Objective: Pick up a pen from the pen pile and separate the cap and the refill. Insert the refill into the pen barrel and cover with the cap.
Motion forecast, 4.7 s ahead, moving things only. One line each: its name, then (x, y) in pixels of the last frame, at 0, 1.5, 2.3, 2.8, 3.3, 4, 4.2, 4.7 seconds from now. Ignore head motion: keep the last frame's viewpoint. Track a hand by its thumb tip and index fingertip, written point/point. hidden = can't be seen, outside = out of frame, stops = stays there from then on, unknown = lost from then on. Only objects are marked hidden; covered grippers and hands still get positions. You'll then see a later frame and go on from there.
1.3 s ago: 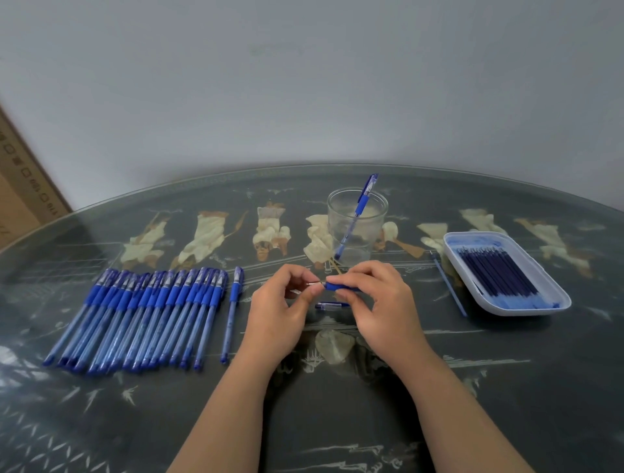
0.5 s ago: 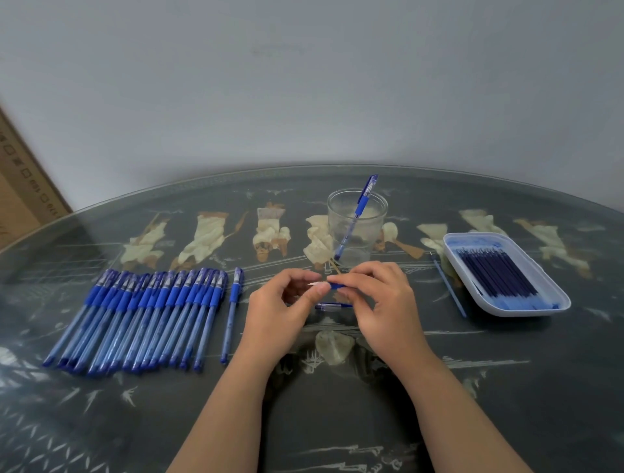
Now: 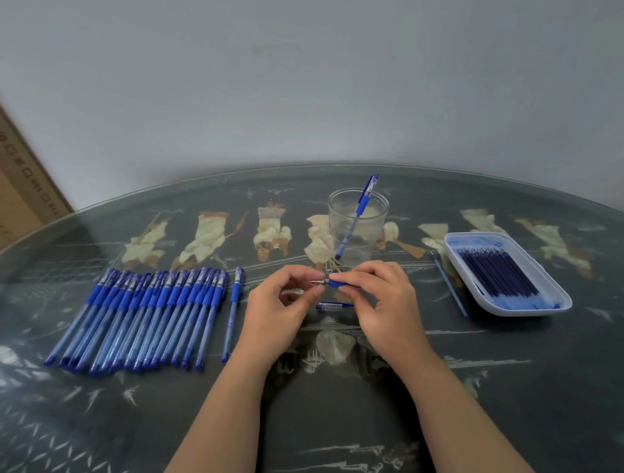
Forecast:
blue-grip pen barrel: (343, 285) (370, 275) (361, 288) (357, 290) (352, 297) (354, 262) (357, 251) (363, 258)
silver pen tip cone: (318, 282) (303, 312) hidden hidden hidden hidden hidden hidden
pale blue used refill: hidden hidden hidden hidden (379, 256) (444, 221) (436, 259) (443, 288)
left hand: (323, 292)/(323, 276) (310, 317)/(314, 302) (359, 313)/(348, 286) (354, 321)/(356, 302) (346, 316)/(351, 303) (354, 283)/(355, 267) (359, 274)/(357, 256) (364, 278)/(359, 261)
right hand: (345, 290)/(334, 274) (360, 279)/(353, 260) (362, 272)/(370, 253) (372, 275)/(369, 257) (388, 244)/(385, 241) (447, 199)/(445, 184) (424, 247)/(422, 232) (428, 267)/(427, 245)

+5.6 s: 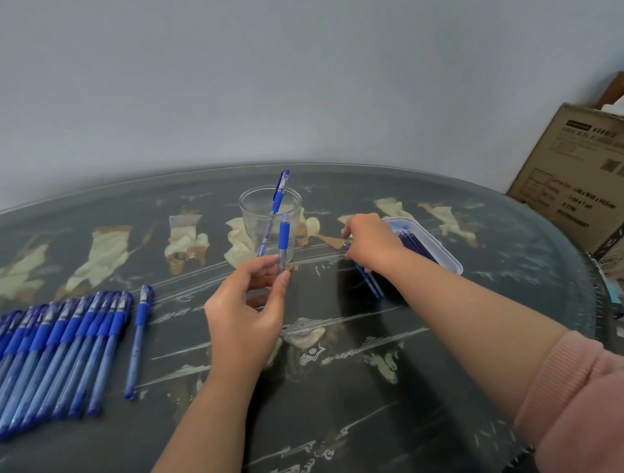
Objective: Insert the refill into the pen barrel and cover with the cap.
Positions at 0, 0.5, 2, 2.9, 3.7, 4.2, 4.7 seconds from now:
blue-grip pen barrel: (283, 257) (282, 256) (201, 285) (205, 288) (198, 288) (202, 289) (207, 289)
silver pen tip cone: hidden hidden (228, 329) (228, 329) (230, 329) (202, 229) (199, 229)
dark blue ink refill: hidden hidden (253, 184) (232, 174) (198, 243) (207, 241) (213, 243)
left hand: (285, 279)/(278, 262) (285, 279)/(277, 261) (201, 312)/(203, 293) (205, 312)/(208, 294) (197, 310)/(199, 292) (200, 311)/(205, 293) (201, 311)/(207, 293)
right hand: (360, 252)/(350, 244) (364, 249)/(350, 241) (239, 216)/(233, 207) (223, 205)/(217, 199) (230, 329)/(229, 315) (217, 222)/(215, 224) (205, 221)/(202, 225)

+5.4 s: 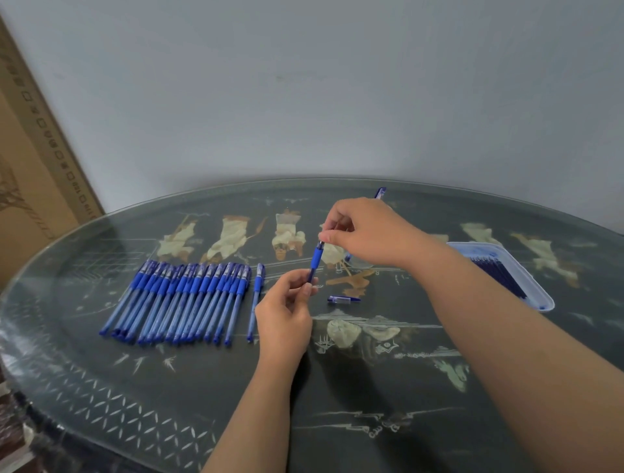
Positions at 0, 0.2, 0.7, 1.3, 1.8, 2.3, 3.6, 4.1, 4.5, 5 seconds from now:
blue-grip pen barrel: (312, 274) (311, 275) (311, 273) (314, 272) (315, 273) (313, 275) (314, 271) (320, 275) (331, 278) (326, 279)
clear pen cap with blue clip: (342, 299) (342, 299) (342, 299) (342, 299) (342, 299) (342, 299) (337, 294) (361, 225) (355, 236) (342, 241)
silver pen tip cone: (322, 240) (321, 238) (321, 238) (324, 238) (324, 242) (326, 241) (319, 235) (331, 241) (347, 249) hidden
left hand: (305, 290)/(312, 276) (304, 289)/(311, 275) (305, 289)/(311, 275) (306, 290)/(314, 276) (307, 291)/(315, 278) (306, 293)/(313, 278) (311, 290)/(316, 277) (313, 294)/(321, 279) (319, 298)/(331, 285) (317, 298)/(327, 284)
right hand: (317, 237)/(324, 241) (310, 242)/(317, 231) (311, 238)/(319, 233) (322, 244)/(310, 238) (317, 238)/(327, 241) (319, 242)/(324, 247) (329, 299)/(324, 293) (356, 230)/(364, 217) (349, 235)/(355, 221) (339, 245)/(340, 239)

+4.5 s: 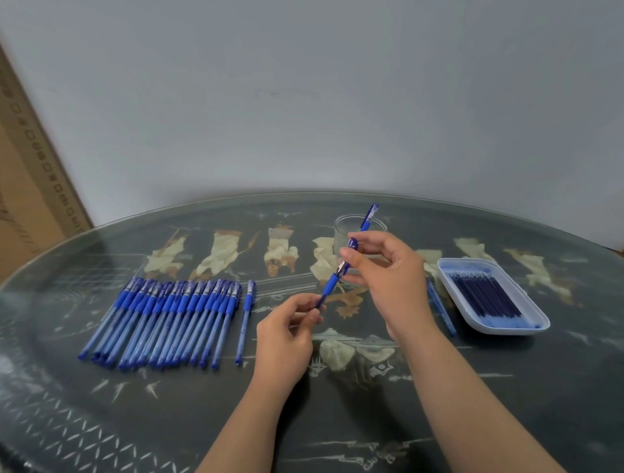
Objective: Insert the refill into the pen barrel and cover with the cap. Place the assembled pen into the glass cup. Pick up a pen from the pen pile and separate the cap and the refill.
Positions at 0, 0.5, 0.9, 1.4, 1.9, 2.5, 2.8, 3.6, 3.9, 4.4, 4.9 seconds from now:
blue-grip pen barrel: (324, 296) (318, 297) (318, 298) (317, 294) (390, 200) (370, 246) (366, 245) stops
clear pen cap with blue clip: (348, 256) (335, 260) (334, 261) (332, 259) (419, 169) (385, 216) (384, 218) stops
blue-grip pen barrel: (245, 323) (245, 323) (245, 323) (245, 323) (245, 323) (245, 323) (245, 323) (245, 323) (244, 319) (255, 317) (379, 318)
clear pen cap with blue clip: (251, 289) (251, 289) (251, 289) (251, 289) (251, 289) (251, 289) (251, 289) (251, 289) (251, 289) (246, 290) (346, 297)
left hand: (312, 317)/(323, 305) (310, 318)/(319, 303) (309, 317)/(318, 303) (310, 315)/(318, 300) (307, 302)/(309, 286) (307, 302)/(312, 287) (308, 302)/(312, 288) (196, 299)/(202, 287) (190, 303)/(194, 290) (189, 302)/(194, 290) (232, 290)/(238, 278)
right hand: (342, 253)/(348, 239) (332, 263)/(332, 257) (333, 267)/(333, 262) (329, 272)/(328, 253) (412, 181)/(424, 157) (380, 219)/(387, 208) (380, 224)/(389, 210) (307, 309)/(303, 307) (238, 311)/(252, 304) (259, 310)/(262, 300) (386, 336)/(378, 320)

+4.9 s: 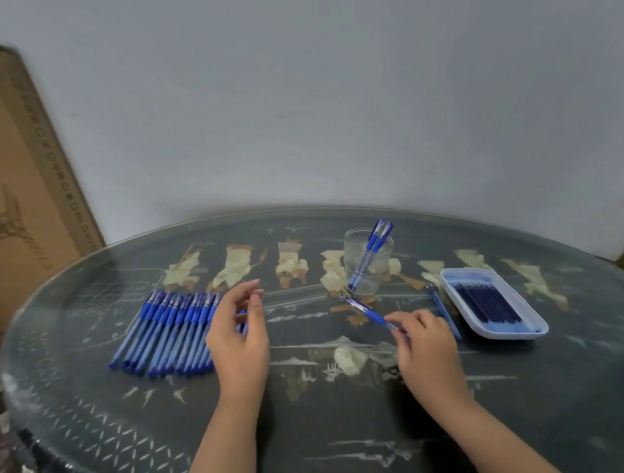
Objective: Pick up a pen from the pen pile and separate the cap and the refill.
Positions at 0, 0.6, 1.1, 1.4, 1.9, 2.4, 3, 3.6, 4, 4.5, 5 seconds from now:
blue-grip pen barrel: (389, 325) (388, 330) (383, 334) (382, 337) (389, 331) (395, 331) (388, 334) stops
clear pen cap with blue clip: (357, 305) (354, 324) (352, 328) (347, 333) (338, 328) (345, 334) (350, 336) stops
silver pen tip cone: hidden hidden hidden hidden (360, 326) (364, 324) (357, 328) (357, 329) (354, 328) (351, 330) (333, 318)
left hand: (255, 299)/(260, 288) (344, 330)/(348, 323) (351, 339)/(354, 326) (349, 337)/(355, 334) (331, 320)/(342, 326) (347, 340)/(350, 330) (365, 333)/(355, 321) (361, 333)/(352, 309) (354, 335)/(356, 320) (350, 329)/(350, 330) (331, 323)/(336, 318)
right hand: (396, 342)/(388, 327) (398, 338)/(384, 328) (383, 341)/(368, 331) (380, 339)/(367, 333) (389, 337)/(380, 332) (389, 338)/(379, 326) (382, 340)/(372, 329) (381, 339)/(370, 329) (381, 340)/(370, 329) (380, 339)/(368, 328) (386, 338)/(372, 328)

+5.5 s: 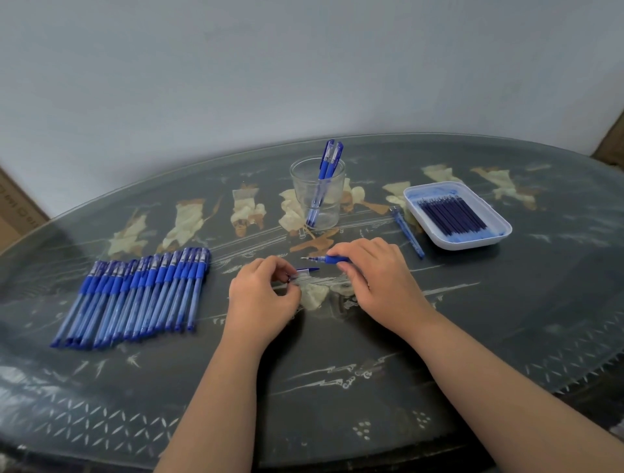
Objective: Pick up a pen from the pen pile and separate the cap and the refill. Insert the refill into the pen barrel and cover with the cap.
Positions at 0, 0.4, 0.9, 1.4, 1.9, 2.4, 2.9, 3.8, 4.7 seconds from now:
blue-grip pen barrel: (345, 260) (351, 255) (315, 247) (312, 257) (304, 254) (268, 233) stops
pale blue used refill: (309, 258) (318, 246) (330, 216) (345, 218) (377, 188) (395, 220) (408, 233) (411, 237) (406, 234)
left hand: (294, 289)/(298, 279) (290, 283)/(287, 264) (315, 280)/(310, 260) (303, 276)/(305, 259) (296, 272)/(300, 255) (276, 258)/(270, 240) stops
right hand: (345, 266)/(330, 257) (349, 259)/(339, 247) (316, 244)/(322, 233) (344, 220)/(341, 211) (402, 174)/(405, 157) (384, 201)/(384, 181) (389, 213)/(388, 192) (397, 214)/(385, 196) (449, 228)/(437, 227)

